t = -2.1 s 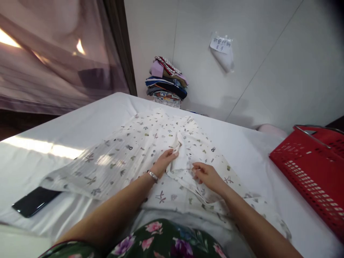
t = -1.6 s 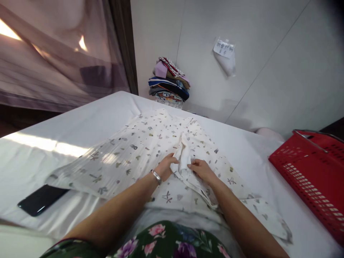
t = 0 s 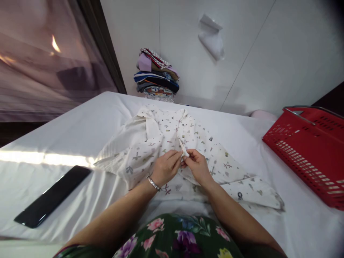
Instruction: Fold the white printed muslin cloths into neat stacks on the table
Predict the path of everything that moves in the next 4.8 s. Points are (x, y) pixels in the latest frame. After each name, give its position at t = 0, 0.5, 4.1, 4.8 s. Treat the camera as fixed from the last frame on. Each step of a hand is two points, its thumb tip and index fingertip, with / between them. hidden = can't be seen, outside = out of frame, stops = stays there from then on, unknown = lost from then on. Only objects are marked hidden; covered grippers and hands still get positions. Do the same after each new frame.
white printed muslin cloth: (180, 150) (182, 151) (195, 166) (182, 160)
left hand: (180, 159)/(184, 153) (180, 161)/(185, 154) (176, 128)/(178, 128) (174, 131)/(170, 136)
right hand: (183, 156)/(183, 155) (185, 159)/(183, 155) outside (333, 138)/(332, 136)

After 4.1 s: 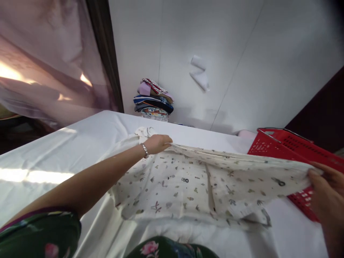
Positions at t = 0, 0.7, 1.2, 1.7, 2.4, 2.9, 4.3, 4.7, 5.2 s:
white printed muslin cloth: (185, 181) (173, 174) (177, 176) (173, 167) (173, 166) (173, 164) (170, 167) (170, 172) (168, 190)
left hand: (169, 145)/(171, 144) (168, 147)/(164, 152) (177, 162)/(178, 157) (208, 171)/(207, 168) (206, 171)/(207, 167) (207, 174)/(205, 172) (209, 171)/(207, 173) (212, 179)/(213, 178) (191, 184)/(190, 180)
right hand: (301, 170)/(303, 162) (289, 153)/(289, 151) (269, 159)/(268, 156) (277, 163)/(275, 158) (278, 166)/(276, 161) (277, 166)/(275, 161) (269, 167)/(268, 165) (214, 181)/(209, 175) (232, 199)/(235, 203)

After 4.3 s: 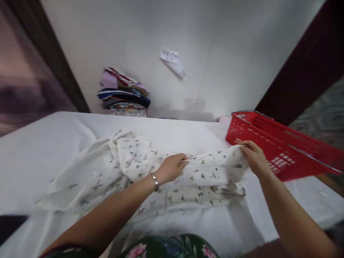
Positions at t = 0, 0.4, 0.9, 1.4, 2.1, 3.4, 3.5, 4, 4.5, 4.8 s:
white printed muslin cloth: (148, 166) (148, 172) (147, 192) (152, 185) (163, 186) (158, 185) (160, 185) (159, 185) (167, 184) (168, 188)
left hand: (188, 162)/(188, 165) (192, 169)/(193, 168) (171, 180)/(170, 176) (154, 169)/(155, 166) (171, 170)/(167, 173) unknown
right hand: (241, 147)/(240, 146) (194, 171)/(189, 166) (211, 185)/(214, 187) (218, 184)/(219, 189) (225, 150)/(227, 152) (191, 177)/(195, 181) (195, 173)/(199, 177) (190, 173)/(189, 172) (186, 179)/(187, 178) (186, 180)/(187, 178)

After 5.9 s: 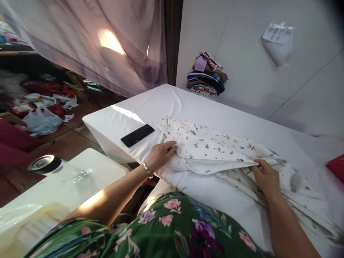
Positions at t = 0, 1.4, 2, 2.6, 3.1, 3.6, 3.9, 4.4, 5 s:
left hand: (175, 149)/(176, 144) (173, 162)/(175, 151) (172, 162)/(175, 156) (179, 146)/(183, 146) (181, 146)/(181, 147) (182, 147)/(183, 147) (181, 148)/(185, 142) (175, 151)/(173, 150) (175, 161)/(181, 151)
right hand: (252, 165)/(252, 162) (179, 158)/(179, 156) (187, 148)/(190, 155) (188, 158)/(194, 161) (189, 157)/(193, 161) (189, 156)/(190, 160) (188, 155)/(191, 159) (189, 152)/(196, 156) (190, 151)/(193, 156)

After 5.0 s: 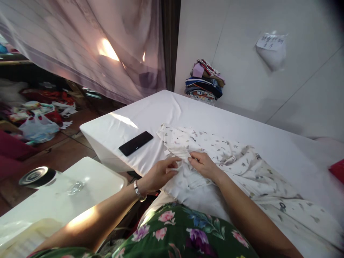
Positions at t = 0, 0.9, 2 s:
white printed muslin cloth: (234, 165) (235, 165) (215, 146)
left hand: (175, 171)/(181, 159) (183, 151)/(183, 149) (190, 92)/(189, 92)
right hand: (190, 160)/(193, 165) (192, 163)/(197, 167) (241, 117)/(238, 120)

